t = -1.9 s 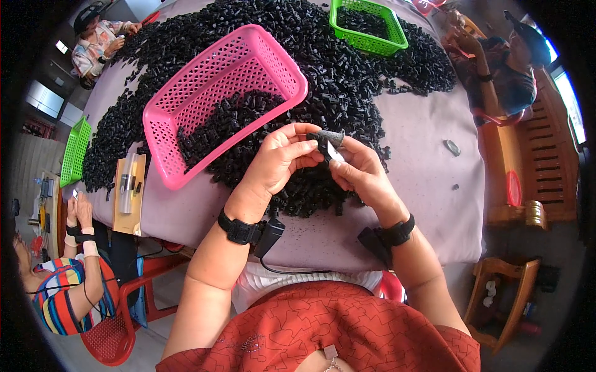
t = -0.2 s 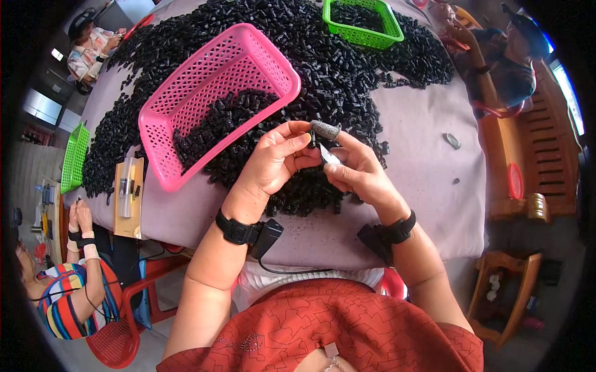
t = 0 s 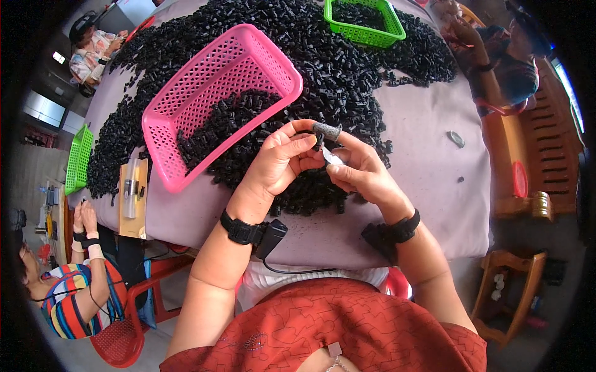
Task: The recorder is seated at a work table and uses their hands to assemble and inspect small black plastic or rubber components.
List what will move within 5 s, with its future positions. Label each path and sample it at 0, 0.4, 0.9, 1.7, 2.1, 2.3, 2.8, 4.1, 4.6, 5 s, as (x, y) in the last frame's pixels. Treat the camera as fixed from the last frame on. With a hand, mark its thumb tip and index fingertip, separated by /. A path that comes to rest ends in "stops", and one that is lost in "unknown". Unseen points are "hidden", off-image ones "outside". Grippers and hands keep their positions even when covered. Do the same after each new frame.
small trimming knife: (333, 160) (334, 157) (331, 162) (338, 159) (344, 159) (341, 149) (334, 155) (331, 163) (339, 152) (348, 141)
small black plastic part: (318, 142) (320, 148) (319, 147) (332, 145) (336, 154) (331, 145) (317, 139) (318, 152) (324, 148) hidden
left hand: (310, 136)/(315, 124) (313, 140)/(320, 128) (311, 138)/(320, 126) (327, 140)/(329, 128) (331, 146)/(333, 130) (316, 137)/(321, 126) (306, 135)/(313, 126) (312, 140)/(321, 129) (318, 141)/(321, 127) (246, 104)/(243, 98)
right hand: (330, 167)/(319, 130) (331, 162)/(318, 139) (329, 171)/(319, 132) (335, 166)/(326, 131) (339, 161)/(327, 135) (338, 153)/(324, 134) (332, 159)/(324, 128) (328, 168)/(316, 133) (335, 154)/(322, 137) (342, 143)/(333, 121)

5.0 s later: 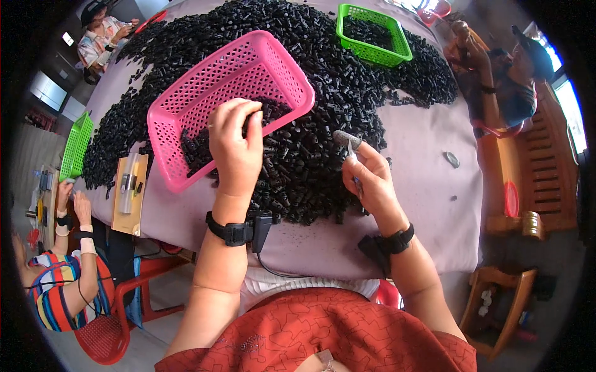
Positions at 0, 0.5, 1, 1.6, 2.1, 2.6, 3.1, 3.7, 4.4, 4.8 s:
small trimming knife: (352, 156) (345, 160) (344, 162) (347, 159) (337, 171) (339, 169) (336, 174) (337, 175) (350, 156) (348, 158)
small black plastic part: hidden hidden (329, 165) (324, 153) (323, 162) (325, 163) (323, 162) (324, 163) (317, 149) (316, 146)
left hand: (258, 112)/(257, 105) (309, 164)/(312, 149) (324, 171)/(323, 163) (319, 152)/(326, 142) (318, 151)/(328, 139) (321, 153)/(332, 143) (320, 151)/(331, 141) (320, 152)/(330, 142) (311, 141)/(321, 135) (312, 144)/(322, 137)
right hand: (347, 157)/(338, 135) (342, 159)/(332, 140) (338, 166)/(331, 144) (342, 162)/(334, 140) (335, 177)/(324, 145) (336, 175)/(324, 145) (335, 179)/(321, 147) (337, 176)/(321, 149) (348, 156)/(337, 140) (344, 158)/(334, 145)

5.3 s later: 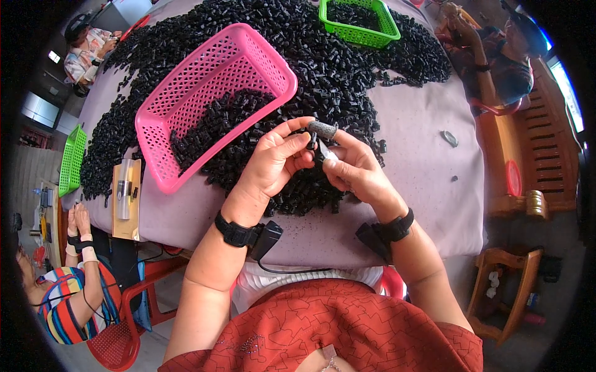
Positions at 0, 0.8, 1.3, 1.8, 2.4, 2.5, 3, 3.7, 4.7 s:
small black plastic part: (313, 140) (317, 153) (314, 152) (318, 154) (312, 151) (311, 151) (312, 151) (315, 153) (317, 154)
left hand: (304, 134)/(312, 120) (312, 142)/(323, 128) (310, 140)/(322, 125) (313, 142)/(324, 128) (308, 140)/(321, 126) (307, 140)/(320, 125) (309, 142)/(322, 126) stops
right hand: (327, 157)/(315, 130) (328, 156)/(313, 141) stops

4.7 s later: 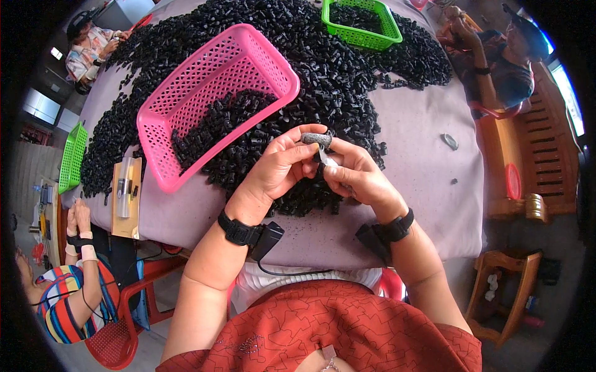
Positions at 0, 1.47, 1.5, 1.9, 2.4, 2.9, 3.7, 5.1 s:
small trimming knife: (329, 162) (339, 147) (339, 147) (339, 148) (334, 150) (324, 163) stops
small black plastic part: hidden hidden hidden hidden (305, 140) (317, 147) stops
left hand: (314, 143)/(323, 128) (312, 165)/(315, 152) (312, 166)/(315, 153) (316, 167)/(317, 156) (301, 131)/(306, 128) (307, 140)/(314, 129) stops
right hand: (328, 164)/(310, 141) (337, 148)/(323, 133) (337, 148)/(323, 133) (336, 147)/(322, 135) (330, 150)/(319, 141) (324, 168)/(311, 133) stops

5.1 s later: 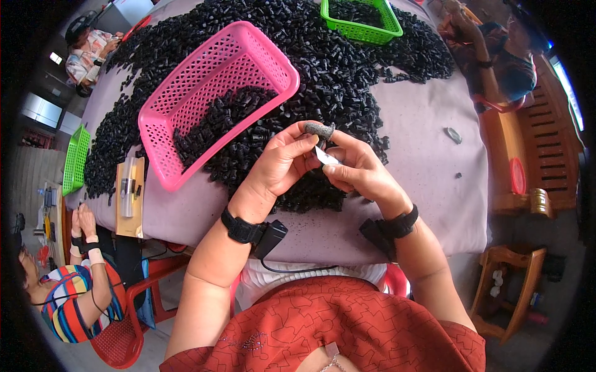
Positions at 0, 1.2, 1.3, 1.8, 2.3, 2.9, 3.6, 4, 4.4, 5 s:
small trimming knife: (327, 158) (331, 149) (337, 145) (347, 138) (342, 140) stops
left hand: (310, 137)/(320, 125) (312, 136)/(322, 125) (309, 133)/(320, 122) (307, 134)/(315, 122) (305, 131)/(311, 125) (256, 106)/(254, 95) (300, 155)/(302, 145) (299, 157)/(302, 149) (301, 159)/(303, 151) (308, 149)/(312, 139)
right hand: (326, 164)/(311, 130) (329, 155)/(315, 130) (334, 149)/(321, 130) (343, 137)/(331, 126) (339, 141)/(326, 129) (337, 142)/(324, 125) (337, 140)/(325, 133) (337, 141)/(327, 137) (336, 142)/(324, 129) (336, 142)/(326, 134)

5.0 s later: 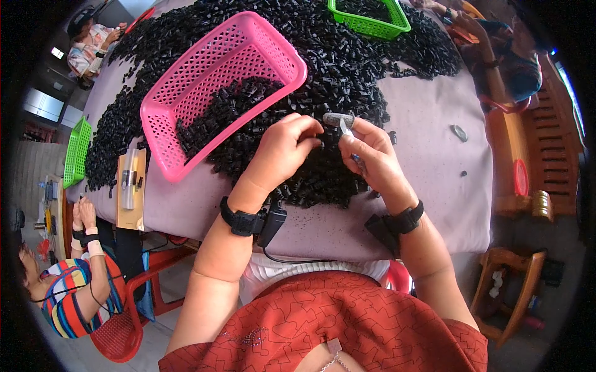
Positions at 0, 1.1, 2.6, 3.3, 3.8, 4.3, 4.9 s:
small trimming knife: (347, 133) (337, 144) (335, 146) (336, 146) (335, 149) (337, 144) (345, 135)
small black plastic part: (319, 139) (314, 126) (322, 138) (321, 140) (321, 140) (323, 141) (316, 129)
left hand: (313, 142)/(318, 132) (306, 120)/(311, 109) (318, 130)/(321, 118) (317, 132)/(324, 121) (317, 132)/(324, 122) (318, 132)/(326, 122) (309, 122)/(316, 114)
right hand: (344, 135)/(332, 127) (335, 149)/(324, 117) (334, 151)/(321, 121) (334, 152)/(319, 123) (335, 155)/(318, 123) (334, 148)/(319, 123) (341, 137)/(328, 120)

